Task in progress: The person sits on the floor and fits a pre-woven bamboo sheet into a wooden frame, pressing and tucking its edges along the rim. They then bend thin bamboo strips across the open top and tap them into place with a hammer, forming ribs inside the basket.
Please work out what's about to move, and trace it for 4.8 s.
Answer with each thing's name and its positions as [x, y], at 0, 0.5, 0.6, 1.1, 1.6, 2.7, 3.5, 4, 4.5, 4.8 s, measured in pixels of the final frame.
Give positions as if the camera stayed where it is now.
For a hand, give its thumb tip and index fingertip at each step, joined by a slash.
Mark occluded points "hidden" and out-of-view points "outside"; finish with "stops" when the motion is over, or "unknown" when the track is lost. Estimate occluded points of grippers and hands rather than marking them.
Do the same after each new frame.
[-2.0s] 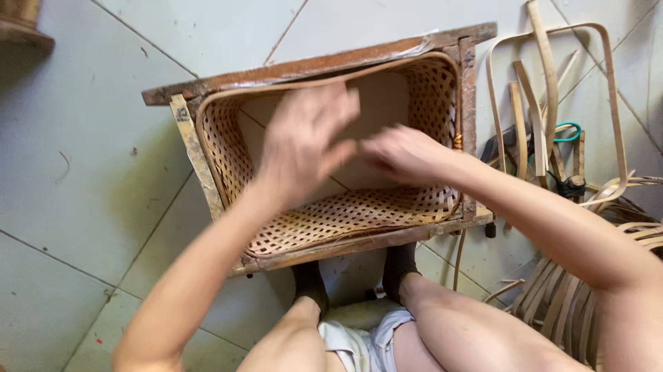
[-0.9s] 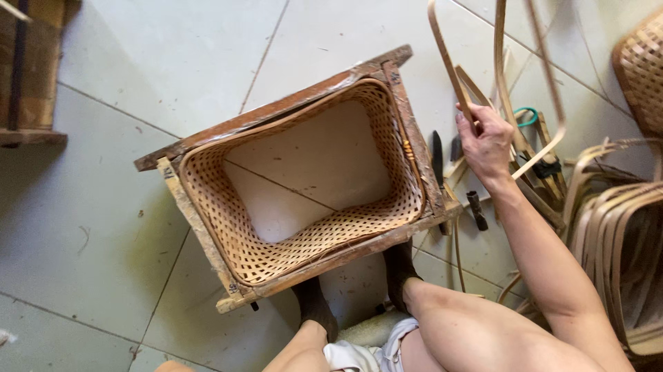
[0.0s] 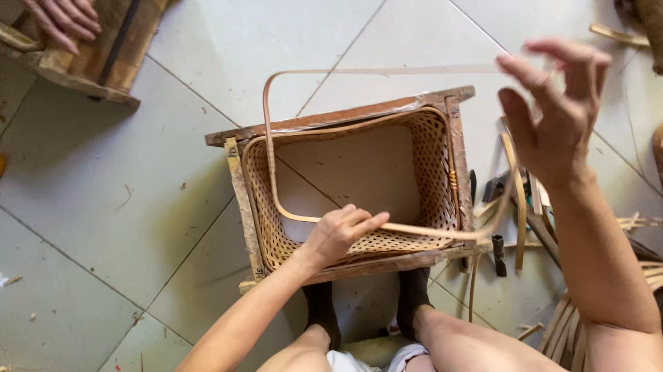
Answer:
rectangular bamboo strip hoop: [392, 152] [366, 185] [363, 187] [362, 179] [352, 181] [343, 183] [351, 185] stops
left hand: [364, 227]/[386, 213] [377, 241]/[382, 234] [377, 244]/[382, 236] [368, 241]/[373, 234] [356, 225]/[360, 220] [327, 163]/[337, 162] [302, 239]/[300, 233] [300, 233]/[297, 230] [300, 227]/[296, 228] [307, 235]/[310, 233]
right hand: [499, 89]/[499, 68] [410, 128]/[410, 123] [399, 132]/[402, 128] [401, 112]/[414, 109] [437, 127]/[429, 122] [423, 181]/[421, 164] [367, 235]/[363, 233] [368, 210]/[351, 203] [360, 217]/[355, 210] [368, 231]/[361, 227]

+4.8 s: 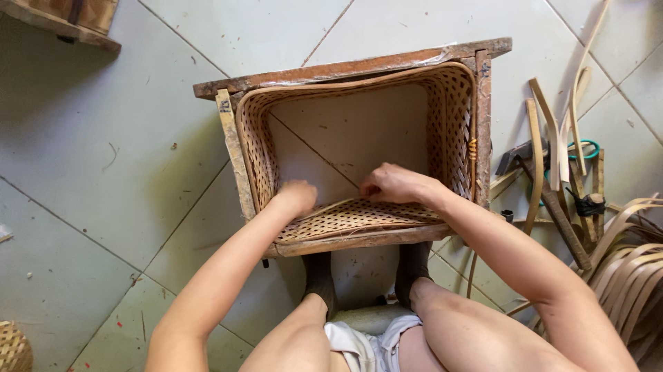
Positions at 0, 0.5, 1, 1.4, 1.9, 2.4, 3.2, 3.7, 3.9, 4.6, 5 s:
rectangular wooden frame: [358, 153] [358, 153] [353, 158] [355, 159] [352, 156] [353, 148] [347, 150] [345, 151] [351, 153] stops
woven bamboo basket body: [358, 154] [358, 154] [353, 160] [355, 162] [352, 157] [354, 151] [347, 153] [345, 154] [351, 155] stops
rectangular bamboo strip hoop: [354, 148] [352, 154] [352, 154] [352, 154] [349, 151] [352, 150] [351, 149] [340, 148] stops
black-bladed knife with wooden handle: [494, 190] [494, 190] [494, 190] [494, 190] [494, 190] [494, 190] [494, 190] [494, 190] [494, 190] [502, 207] [557, 278]
left hand: [307, 201]/[309, 199] [364, 240]/[373, 222] [358, 238]/[362, 226] [359, 238]/[362, 225] [366, 252]/[378, 221] [370, 247]/[382, 224] [369, 248]/[381, 225] [341, 249]/[357, 219] [359, 243]/[368, 221] [371, 221]/[376, 212] [377, 219]/[381, 210]
right hand: [372, 199]/[364, 195] [391, 201]/[380, 193] [376, 237]/[372, 227] [382, 239]/[374, 225] [504, 191]/[503, 177] [514, 198]/[509, 189] [514, 203]/[510, 196] [471, 202]/[467, 192] [485, 207]/[481, 196] [484, 176]/[492, 169] [462, 237]/[448, 206]

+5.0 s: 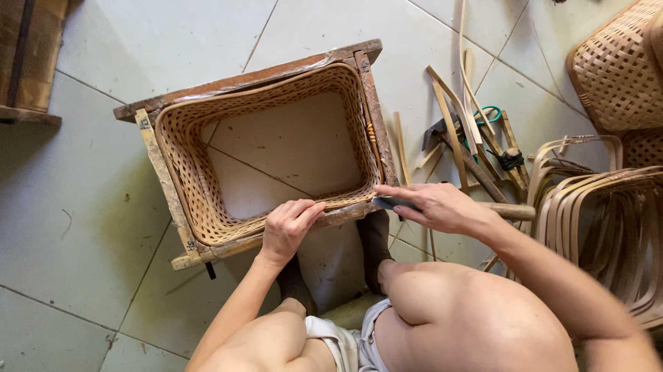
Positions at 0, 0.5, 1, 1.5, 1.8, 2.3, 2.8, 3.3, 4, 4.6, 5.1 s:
black-bladed knife with wooden handle: [452, 208] [458, 192] [447, 212] [455, 199] [446, 216] [457, 205] [451, 222] [437, 227] [443, 224] [437, 224] [438, 198]
right hand: [399, 209]/[379, 184] [392, 206]/[373, 193] [393, 219]/[373, 195] [389, 211]/[371, 195] [393, 222]/[374, 196] [393, 215]/[373, 194] [405, 219]/[392, 196] [401, 191]/[404, 201] [405, 190]/[403, 203] [408, 190]/[402, 201] [437, 162]/[433, 158]

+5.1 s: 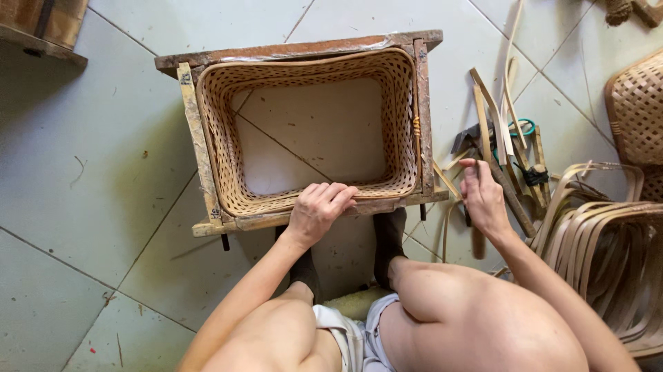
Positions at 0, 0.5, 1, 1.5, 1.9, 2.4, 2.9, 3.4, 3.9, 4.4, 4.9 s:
rectangular wooden frame: [308, 131] [306, 133] [301, 143] [304, 146] [318, 135] [307, 138] [318, 126] [320, 119] stops
woven bamboo basket body: [308, 133] [306, 135] [301, 145] [304, 148] [318, 137] [307, 139] [318, 129] [320, 119] stops
black-bladed knife with wooden handle: [476, 209] [458, 201] [429, 194] [429, 194] [429, 194] [429, 194] [429, 194] [361, 186] [317, 208] [320, 206] [307, 240]
left hand: [352, 203]/[351, 191] [341, 210]/[342, 197] [339, 219]/[341, 207] [339, 220]/[341, 207] [250, 232]/[242, 204] [227, 245]/[233, 217] [242, 229]/[224, 193] [245, 219]/[243, 201] [246, 216]/[246, 191] [246, 209]/[252, 191] [247, 210]/[253, 193]
right hand: [466, 171]/[461, 166] [455, 176]/[450, 177] [420, 205]/[431, 171] [413, 207]/[420, 179] [412, 197]/[422, 165] [450, 171]/[453, 161] [452, 175]/[459, 160] [329, 188]/[314, 165] [273, 200]/[267, 191] [277, 203]/[270, 189] [274, 224]/[262, 191]

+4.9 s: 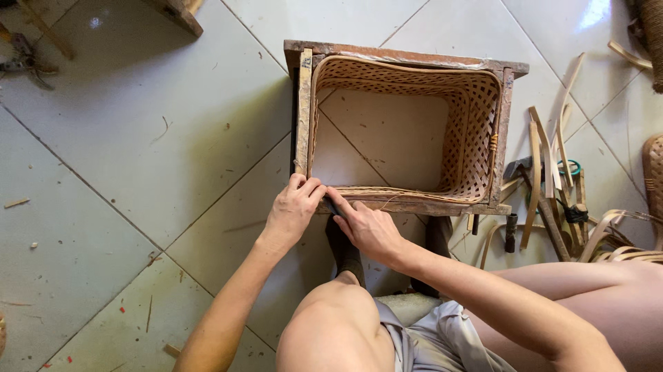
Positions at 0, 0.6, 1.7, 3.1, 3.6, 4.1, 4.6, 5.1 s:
rectangular wooden frame: [402, 129] [403, 131] [401, 138] [392, 156] [420, 140] stops
woven bamboo basket body: [402, 129] [404, 131] [401, 138] [391, 158] [420, 140] stops
rectangular bamboo strip hoop: [392, 134] [393, 134] [392, 141] [383, 161] [410, 144] stops
black-bladed knife with wooden handle: [378, 236] [332, 124] [481, 66] [475, 255] stops
rectangular bamboo strip hoop: hidden hidden hidden outside [484, 138] [422, 130] [408, 128] [405, 129]
left hand: [312, 201]/[322, 187] [319, 184]/[292, 157] [318, 184]/[294, 155] [381, 236]/[386, 212] [363, 203]/[371, 186] [345, 209]/[341, 201] [344, 227]/[338, 202] [341, 228]/[335, 206]
right hand: [336, 219]/[331, 186] [318, 166]/[319, 158] [411, 105]/[408, 104] [605, 354]/[608, 352] [436, 221]/[421, 204] [405, 216]/[382, 202] [396, 207]/[381, 200] [364, 193]/[363, 189]

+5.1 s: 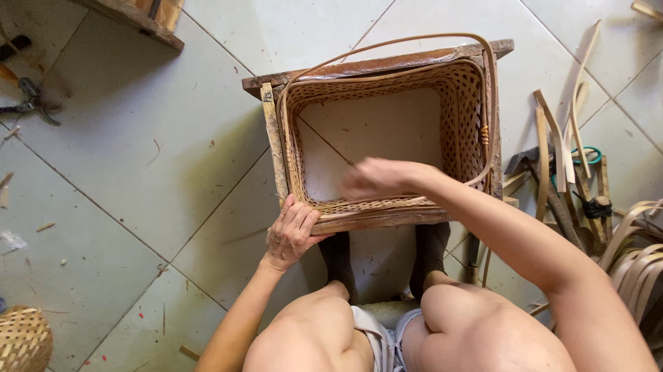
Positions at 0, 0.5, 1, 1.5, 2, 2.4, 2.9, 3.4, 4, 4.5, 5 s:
rectangular bamboo strip hoop: [387, 124] [394, 124] [386, 132] [379, 118] [373, 134] [374, 138] [372, 138] [375, 138] [374, 136] [376, 131] [380, 123]
left hand: [327, 233]/[317, 212] [332, 231]/[316, 212] [331, 237]/[318, 220] [330, 240]/[314, 226] [328, 241]/[313, 227] [329, 240]/[313, 225] [327, 238]/[308, 225] [327, 240]/[312, 225] [330, 237]/[312, 222] [333, 230]/[317, 215] [339, 218]/[318, 207]
right hand: [344, 197]/[347, 192] [286, 151]/[298, 147] [444, 66]/[465, 52] [483, 50]/[490, 56] [491, 78]/[489, 81] [471, 159]/[487, 134] [474, 221]/[465, 200] [414, 219]/[409, 209] [487, 221]/[471, 196] [485, 209]/[472, 194] [463, 198]/[478, 187]

